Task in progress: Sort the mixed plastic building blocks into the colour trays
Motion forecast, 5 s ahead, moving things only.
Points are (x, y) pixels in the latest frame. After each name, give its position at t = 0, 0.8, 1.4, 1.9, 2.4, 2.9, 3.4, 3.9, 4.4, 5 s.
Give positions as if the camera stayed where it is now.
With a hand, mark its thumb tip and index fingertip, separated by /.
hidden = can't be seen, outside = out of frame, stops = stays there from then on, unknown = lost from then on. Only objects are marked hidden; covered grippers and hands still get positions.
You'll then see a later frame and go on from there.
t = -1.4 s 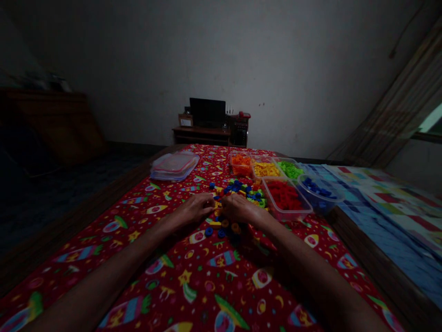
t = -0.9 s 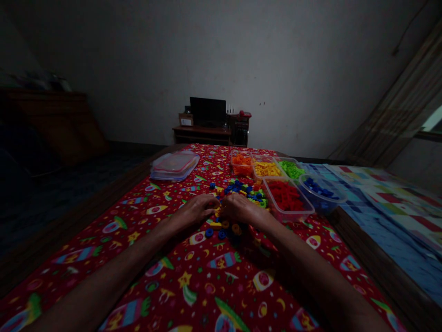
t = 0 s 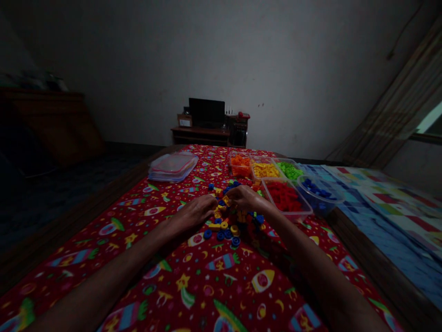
pile of mixed plastic blocks: (232, 209) (232, 209) (232, 209) (232, 209) (232, 209) (232, 209) (235, 204) (236, 198) (233, 195) (235, 204)
left hand: (213, 211)/(216, 209) (217, 198)/(214, 196) (214, 189)/(216, 194) (198, 216)/(205, 207) (196, 218)/(203, 213) (214, 205)/(217, 190) (223, 205)/(226, 192) (235, 230)/(246, 225) (227, 216)/(235, 208) (221, 207)/(225, 204)
right hand: (233, 203)/(232, 206) (242, 177)/(239, 174) (223, 200)/(219, 197) (234, 199)/(223, 200) (225, 216)/(222, 218) (221, 207)/(215, 201) (248, 182)/(247, 186) (257, 173)/(253, 171) (233, 203)/(235, 195) (247, 193)/(243, 194)

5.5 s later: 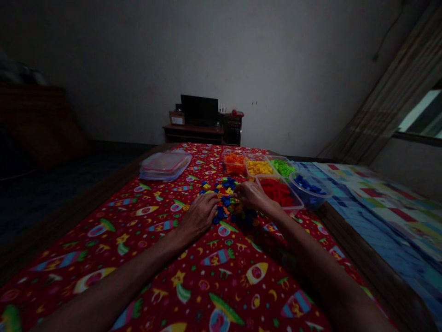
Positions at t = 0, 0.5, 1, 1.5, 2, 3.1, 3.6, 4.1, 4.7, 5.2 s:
first bunch of green blocks: hidden (232, 192) (237, 184) (243, 179) (276, 162) hidden hidden hidden hidden hidden
second bunch of green blocks: hidden hidden hidden hidden hidden hidden (237, 195) (248, 182) (282, 155) hidden
right hand: (233, 199)/(235, 200) (233, 196)/(227, 191) (238, 185)/(238, 187) (243, 178)/(238, 179) (276, 161)/(273, 164) (244, 193)/(241, 194) (238, 202)/(235, 201) (252, 188)/(243, 185) (277, 155)/(277, 155) (235, 188)/(230, 191)

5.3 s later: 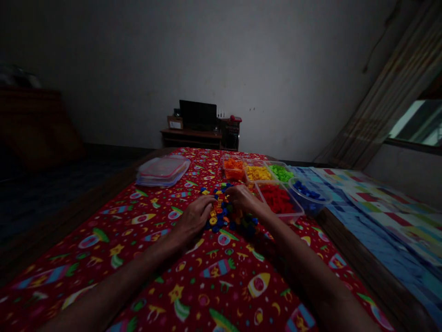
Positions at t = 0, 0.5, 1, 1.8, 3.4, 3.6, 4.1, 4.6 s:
bunch of blue round pieces: hidden hidden hidden (215, 203) hidden hidden hidden (226, 201)
left hand: (211, 205)/(217, 203) (210, 217)/(210, 214) (207, 219)/(208, 222) (213, 205)/(211, 207) (192, 229)/(192, 229) (196, 237)/(198, 235) (210, 227)/(211, 223) (222, 212)/(218, 214)
right hand: (234, 199)/(228, 202) (228, 217)/(224, 213) (228, 206)/(223, 200) (217, 207)/(214, 203) (221, 213)/(220, 219) (219, 225)/(219, 223) (226, 221)/(222, 217) (225, 208)/(224, 208)

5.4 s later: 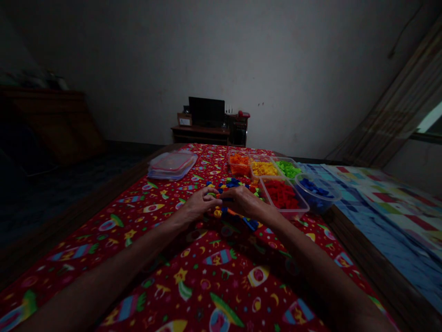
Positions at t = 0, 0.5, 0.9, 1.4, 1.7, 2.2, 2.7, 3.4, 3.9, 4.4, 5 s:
pile of mixed plastic blocks: (230, 201) (230, 201) (238, 198) (239, 191) (232, 195) (227, 197) (220, 197) stops
bunch of blue round pieces: (222, 197) (311, 167) hidden hidden hidden hidden hidden hidden hidden hidden hidden
small green block: hidden hidden hidden hidden hidden hidden hidden (249, 182) (288, 157) hidden hidden
left hand: (224, 201)/(218, 195) (228, 209)/(228, 210) (270, 241)/(276, 239) (238, 207)/(240, 205) (220, 185)/(221, 185) (217, 184)/(220, 181) (203, 184)/(207, 185) (205, 187)/(208, 190) (202, 186)/(206, 186) (203, 186)/(207, 189) (204, 188)/(208, 191)
right hand: (221, 203)/(219, 208) (308, 166)/(308, 166) (299, 161)/(296, 162) (261, 182)/(257, 186) (249, 202)/(243, 199) (247, 193)/(239, 188) (256, 190)/(250, 190) (252, 186)/(250, 190) (287, 159)/(284, 157) (254, 183)/(250, 184) (255, 191)/(247, 186)

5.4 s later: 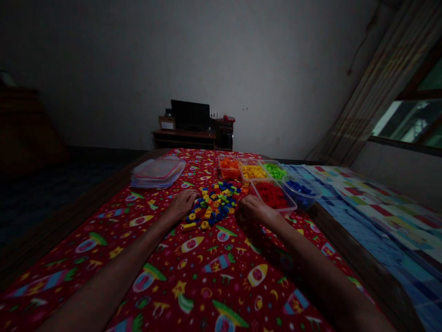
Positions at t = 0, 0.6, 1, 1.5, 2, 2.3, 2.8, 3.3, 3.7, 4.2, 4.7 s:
third bunch of green blocks: (240, 208) (267, 172) (266, 167) hidden hidden hidden hidden hidden hidden hidden hidden
fourth bunch of green blocks: hidden hidden hidden hidden hidden (222, 198) (223, 192) (218, 190) (222, 189) (268, 163) hidden
left hand: (197, 195)/(201, 199) (197, 195)/(200, 199) (197, 195)/(200, 198) (197, 195)/(200, 198) (197, 196)/(200, 199) (197, 196)/(200, 199) (206, 203)/(209, 201) (209, 192)/(207, 183) (210, 192)/(210, 192) (200, 207)/(204, 204) (200, 207)/(200, 207)
right hand: (245, 212)/(241, 210) (267, 174)/(262, 173) (269, 165)/(264, 161) (250, 222)/(240, 211) (239, 207)/(232, 200) (223, 200)/(221, 199) (226, 194)/(220, 192) (216, 197)/(210, 189) (224, 197)/(217, 194) (266, 164)/(264, 165) (251, 163)/(249, 163)

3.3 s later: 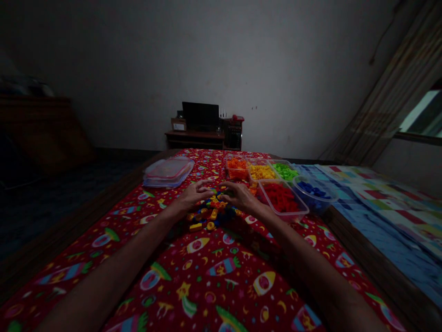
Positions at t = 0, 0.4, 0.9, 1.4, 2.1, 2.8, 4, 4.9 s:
fourth bunch of green blocks: (224, 190) (228, 189) (277, 163) hidden hidden hidden hidden hidden
fifth bunch of green blocks: hidden hidden hidden hidden hidden (232, 191) (228, 198) (257, 174)
left hand: (215, 193)/(214, 183) (216, 192)/(217, 192) (207, 207)/(210, 204) (206, 207)/(207, 207) (207, 201)/(210, 196) (213, 209)/(217, 211) (218, 198)/(216, 200) (210, 185)/(208, 195)
right hand: (222, 197)/(216, 189) (230, 197)/(223, 194) (275, 164)/(272, 164) (259, 162)/(257, 163) (226, 198)/(225, 197) (234, 197)/(234, 197) (234, 206)/(232, 212) (258, 177)/(254, 175)

